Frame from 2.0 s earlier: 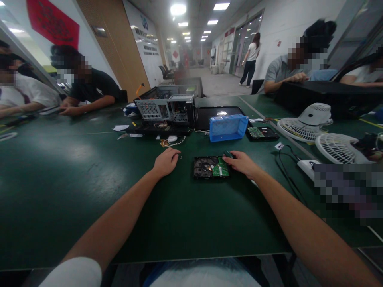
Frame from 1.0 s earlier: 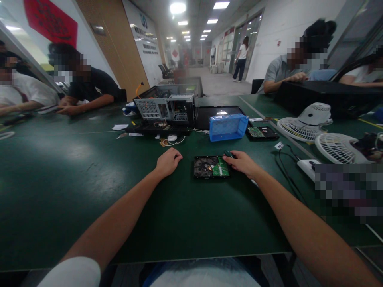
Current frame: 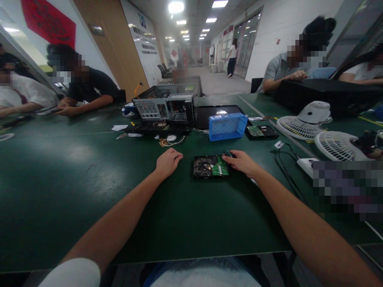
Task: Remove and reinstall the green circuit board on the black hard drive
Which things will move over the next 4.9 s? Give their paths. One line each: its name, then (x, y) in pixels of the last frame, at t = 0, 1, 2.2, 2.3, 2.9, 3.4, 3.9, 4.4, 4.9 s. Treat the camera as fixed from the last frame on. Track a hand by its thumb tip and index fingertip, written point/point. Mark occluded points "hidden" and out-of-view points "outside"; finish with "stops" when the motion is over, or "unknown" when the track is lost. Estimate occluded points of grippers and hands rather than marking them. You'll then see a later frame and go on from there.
left hand: (181, 156)/(182, 156) (179, 153)/(180, 154) (176, 152)/(179, 150) (177, 152)/(180, 150) (183, 156)/(183, 156) (183, 154)/(184, 153) (214, 168)/(216, 168) stops

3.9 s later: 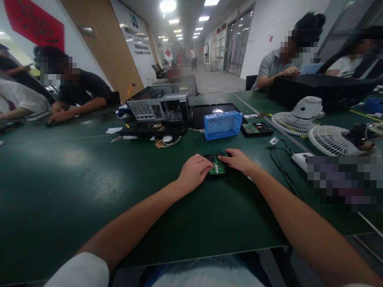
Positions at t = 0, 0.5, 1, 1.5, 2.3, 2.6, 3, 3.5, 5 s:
left hand: (210, 167)/(212, 167) (209, 169)/(213, 169) (208, 169)/(212, 170) (210, 169)/(213, 166) (213, 177)/(212, 168) stops

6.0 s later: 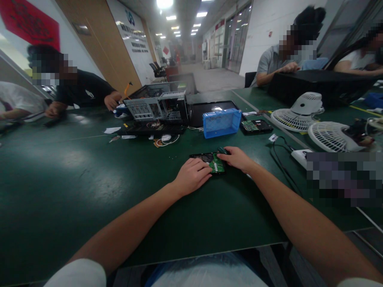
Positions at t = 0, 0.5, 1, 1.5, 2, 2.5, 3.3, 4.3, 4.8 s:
black hard drive with green circuit board: (208, 163) (208, 163) (212, 160) (212, 159) stops
small teal-handled screwdriver: (223, 151) (223, 150) (230, 152) (228, 138) (227, 138) (220, 142) (221, 146) (220, 143) (215, 139)
left hand: (210, 175)/(212, 170) (211, 176)/(212, 165) (201, 167)/(202, 155) (212, 179)/(210, 162) (205, 174)/(212, 163) (204, 171)/(210, 161) stops
right hand: (217, 155)/(220, 157) (217, 156)/(220, 156) (220, 153)/(231, 160) (224, 141)/(224, 135) (220, 144)/(229, 126) (218, 147)/(222, 129) (217, 147)/(219, 131) (223, 137)/(216, 131) (214, 134)/(212, 131)

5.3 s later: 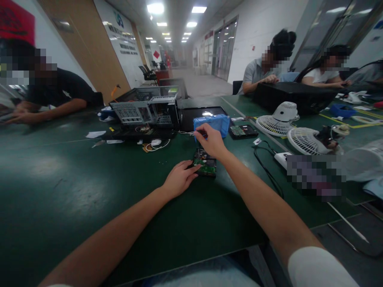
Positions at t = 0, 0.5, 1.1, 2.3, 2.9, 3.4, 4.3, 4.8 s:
right hand: (195, 132)/(196, 131) (205, 140)/(204, 133) (203, 140)/(199, 133) (195, 141)/(196, 136) (194, 139)/(194, 136) (195, 136)/(192, 133) (197, 137)/(199, 132) (201, 137)/(197, 134)

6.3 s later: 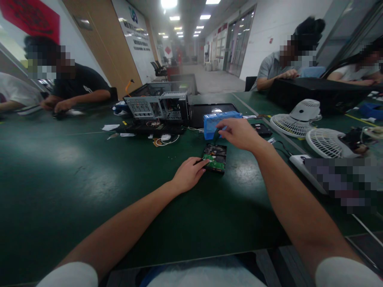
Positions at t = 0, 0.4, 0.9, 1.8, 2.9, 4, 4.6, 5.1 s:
right hand: (220, 132)/(216, 129) (215, 131)/(215, 130) (216, 133)/(212, 130) (211, 133)/(213, 135) (212, 134)/(211, 129) (212, 133)/(212, 129) (213, 134)/(213, 128) (216, 134)/(213, 129)

